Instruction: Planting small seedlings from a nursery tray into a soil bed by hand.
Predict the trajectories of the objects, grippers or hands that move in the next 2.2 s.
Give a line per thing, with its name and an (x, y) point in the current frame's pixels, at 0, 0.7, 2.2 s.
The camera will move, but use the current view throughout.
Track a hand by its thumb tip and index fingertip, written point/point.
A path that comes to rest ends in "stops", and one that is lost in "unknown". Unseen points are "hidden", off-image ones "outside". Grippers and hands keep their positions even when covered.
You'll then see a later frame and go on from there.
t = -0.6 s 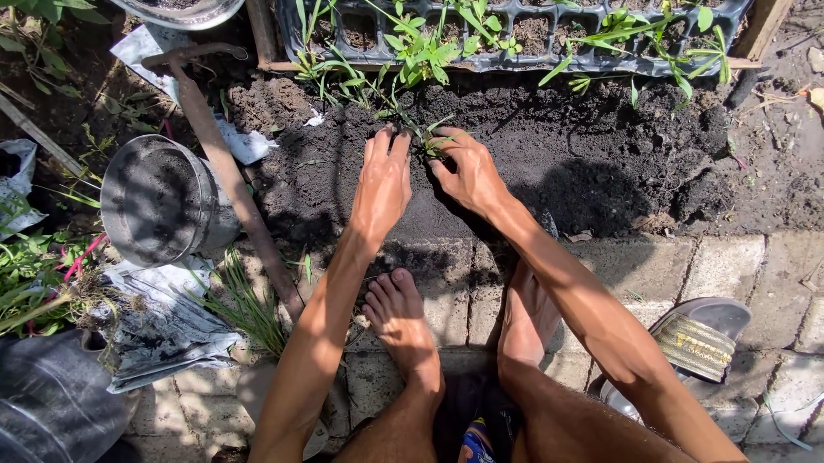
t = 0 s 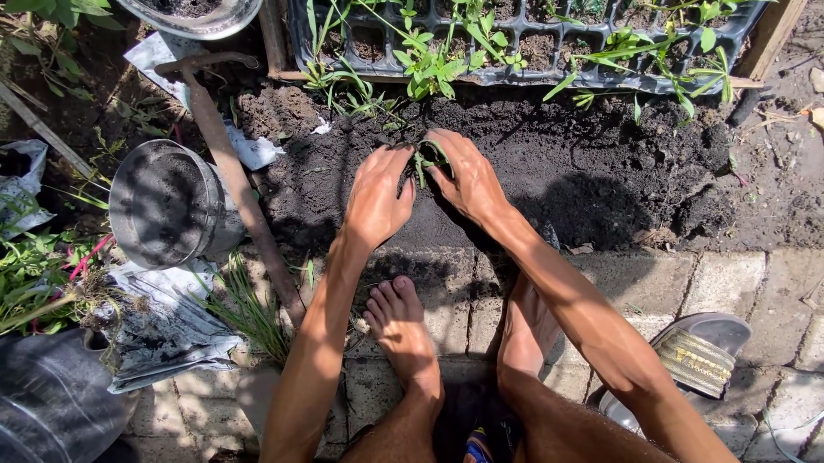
left hand: (406, 185)/(410, 152) (422, 187)/(414, 165) (415, 185)/(420, 176)
right hand: (432, 169)/(427, 144) (431, 199)/(427, 137) (446, 178)/(436, 159)

